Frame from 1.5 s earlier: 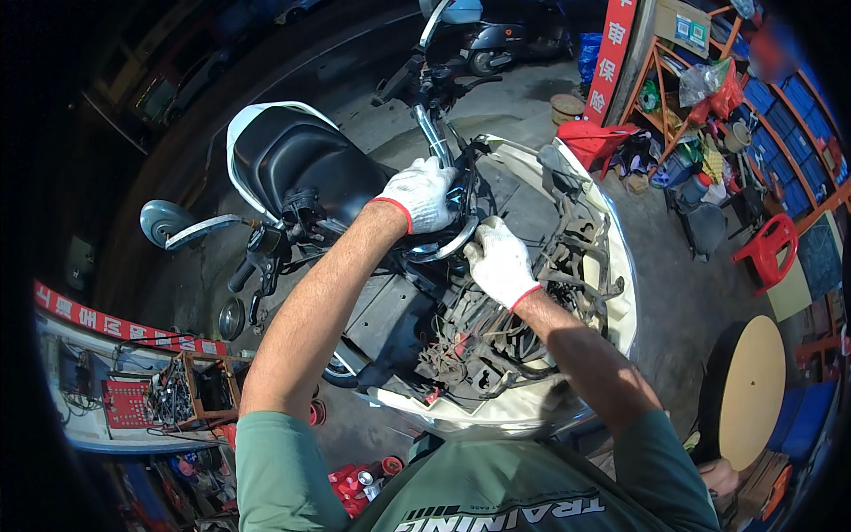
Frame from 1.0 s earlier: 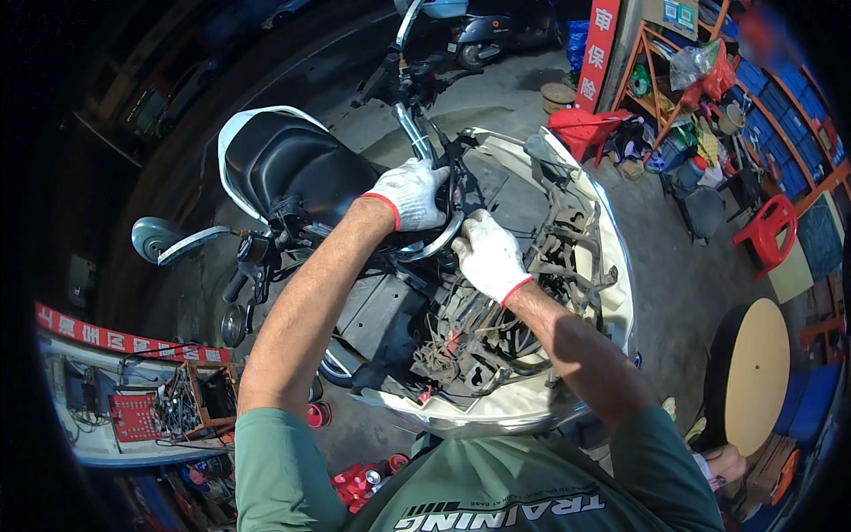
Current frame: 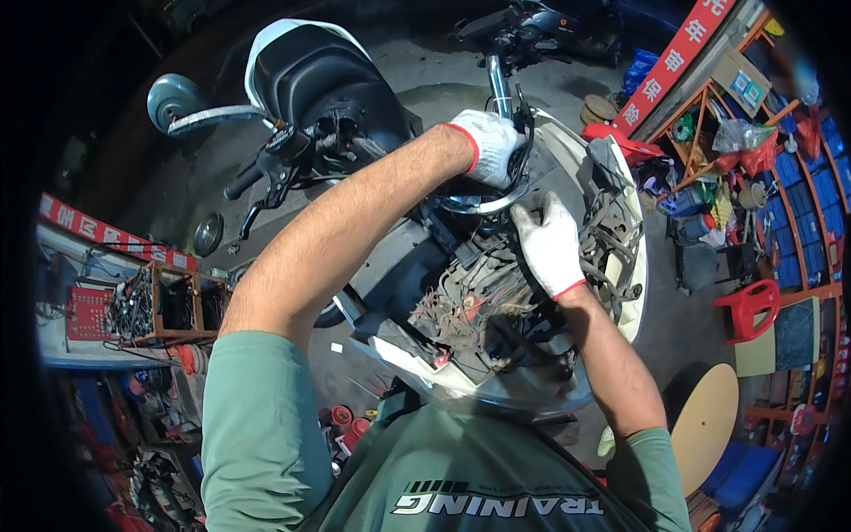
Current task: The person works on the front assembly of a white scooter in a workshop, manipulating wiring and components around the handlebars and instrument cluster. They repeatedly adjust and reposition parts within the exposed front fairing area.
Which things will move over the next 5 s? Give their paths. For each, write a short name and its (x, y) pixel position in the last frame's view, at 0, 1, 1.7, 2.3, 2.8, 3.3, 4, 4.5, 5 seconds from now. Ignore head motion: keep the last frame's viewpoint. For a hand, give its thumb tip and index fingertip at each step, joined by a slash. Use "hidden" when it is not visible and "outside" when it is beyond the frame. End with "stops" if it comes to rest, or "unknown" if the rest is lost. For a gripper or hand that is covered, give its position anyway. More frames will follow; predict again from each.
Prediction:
left hand: (501, 177)/(517, 144) (504, 171)/(511, 148) (512, 173)/(503, 154) (504, 170)/(502, 153) (510, 165)/(496, 152) (493, 163)/(491, 146) (478, 164)/(468, 150) (478, 163)/(466, 146) (479, 166)/(476, 147)
right hand: (514, 209)/(526, 202) (495, 196)/(485, 200) (497, 197)/(487, 199) (495, 195)/(491, 198) (493, 193)/(486, 204) (494, 195)/(483, 208) (484, 199)/(474, 203) (551, 181)/(542, 184) (517, 145)/(518, 145)

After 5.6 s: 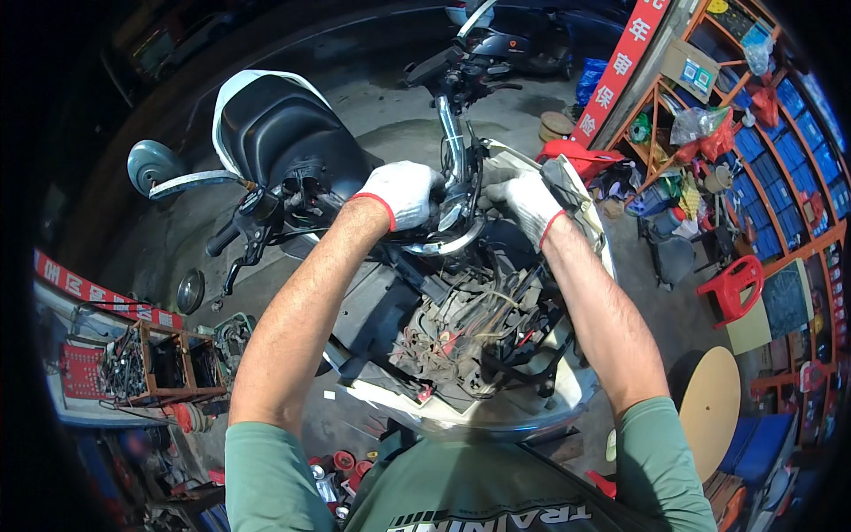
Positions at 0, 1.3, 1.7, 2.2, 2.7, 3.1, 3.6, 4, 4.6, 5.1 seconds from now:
chrome scooter handlebar assembly: (449, 217) (450, 215) (448, 217) (447, 219) (442, 216) (434, 221) (434, 219) (435, 215) (434, 217) (428, 218)
left hand: (430, 206)/(435, 197) (439, 211)/(431, 187) (445, 209)/(434, 191) (442, 207)/(436, 195) (417, 164)/(420, 154) (360, 192)/(364, 182) (356, 194)/(362, 183) (360, 189)/(363, 177) (393, 256)/(395, 255) (416, 240)/(422, 245)
right hand: (485, 189)/(481, 184) (480, 193)/(481, 200) (484, 193)/(483, 200) (481, 178)/(478, 180) (500, 195)/(498, 186) (442, 209)/(435, 192) (436, 219)/(433, 190) (435, 217)/(432, 180) (434, 218)/(427, 192) (435, 234)/(430, 196)

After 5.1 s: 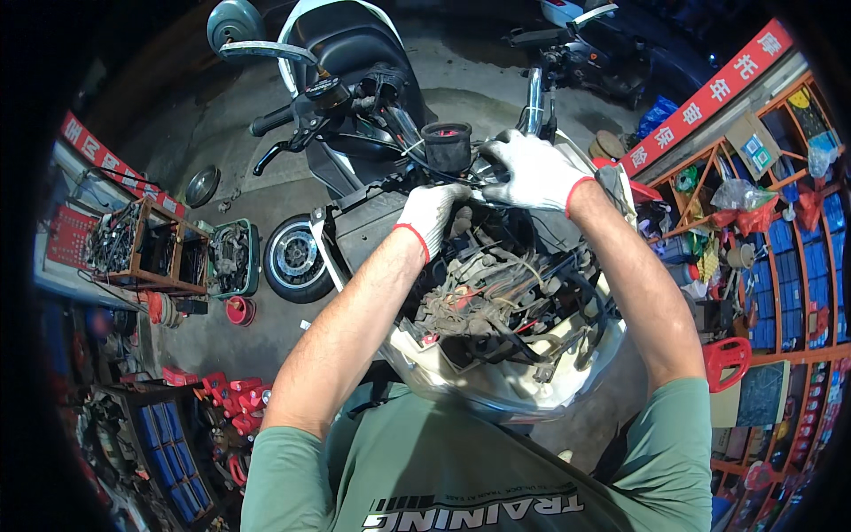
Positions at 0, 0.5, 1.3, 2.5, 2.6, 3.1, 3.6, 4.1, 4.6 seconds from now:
left hand: (467, 188)/(470, 195) (468, 184)/(467, 188) (476, 181)/(482, 164) (482, 181)/(483, 169) (482, 181)/(484, 169) (485, 181)/(483, 167) (490, 186)/(488, 168) (491, 185)/(489, 168) (488, 178)/(492, 165)
right hand: (490, 187)/(494, 152) (509, 185)/(508, 149) (512, 182)/(511, 158) (501, 213)/(506, 207) (501, 214)/(506, 207) (502, 215)/(504, 207) (496, 214)/(503, 205) (499, 214)/(505, 204) (497, 211)/(513, 193)

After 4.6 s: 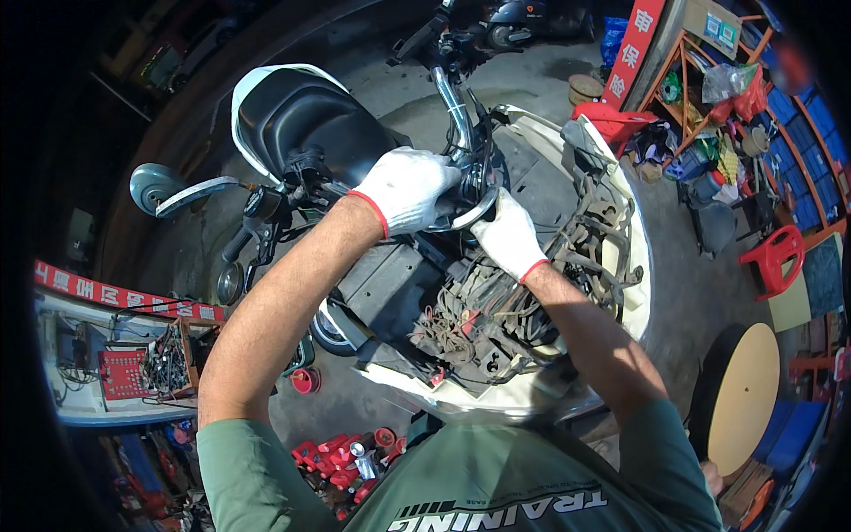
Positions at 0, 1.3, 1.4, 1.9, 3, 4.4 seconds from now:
left hand: (440, 203)/(440, 187) (390, 159)/(395, 147) (349, 172)/(351, 158) (410, 244)/(417, 237) (412, 226)/(418, 230) (417, 226)/(441, 230)
right hand: (472, 223)/(482, 197) (477, 229)/(483, 207) (506, 217)/(512, 200) (467, 211)/(468, 196) (456, 170)/(451, 160) (506, 173)/(500, 171)

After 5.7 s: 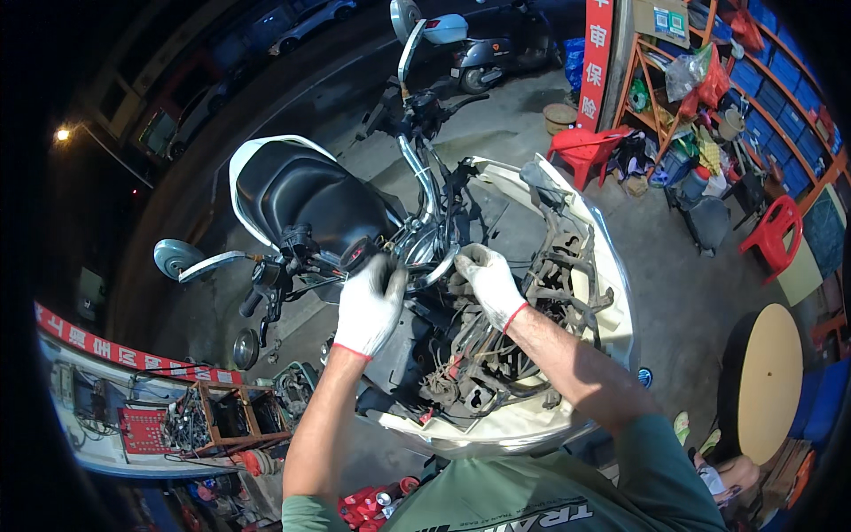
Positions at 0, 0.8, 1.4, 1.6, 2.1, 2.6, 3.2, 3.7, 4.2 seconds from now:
left hand: (402, 272)/(398, 272) (436, 234)/(429, 209) (432, 234)/(428, 209) (435, 234)/(430, 206) (432, 233)/(430, 215) (430, 236)/(427, 215) (434, 235)/(428, 212) (438, 233)/(433, 211) (443, 230)/(434, 212)
right hand: (456, 257)/(451, 260) (451, 258)/(445, 266) (449, 260)/(442, 260) (449, 257)/(444, 261) (446, 263)/(441, 265) (446, 265)/(444, 270) (439, 268)/(441, 282) stops

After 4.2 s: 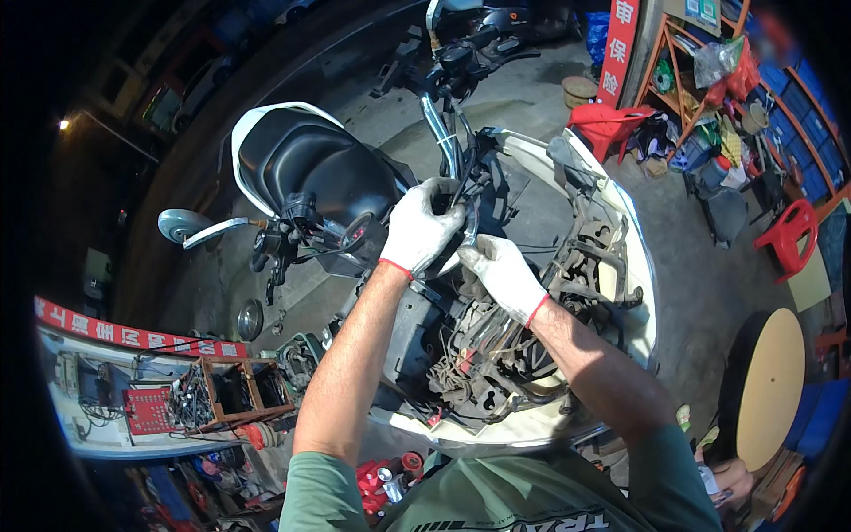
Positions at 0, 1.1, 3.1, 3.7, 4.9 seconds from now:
left hand: (459, 209)/(449, 187) (469, 257)/(456, 241) (473, 256)/(459, 248) (434, 283)/(435, 260) (389, 278)/(389, 241)
right hand: (459, 252)/(459, 262) (469, 217)/(492, 226) (487, 208)/(484, 209) (460, 217)/(465, 197) (458, 238)/(442, 212)

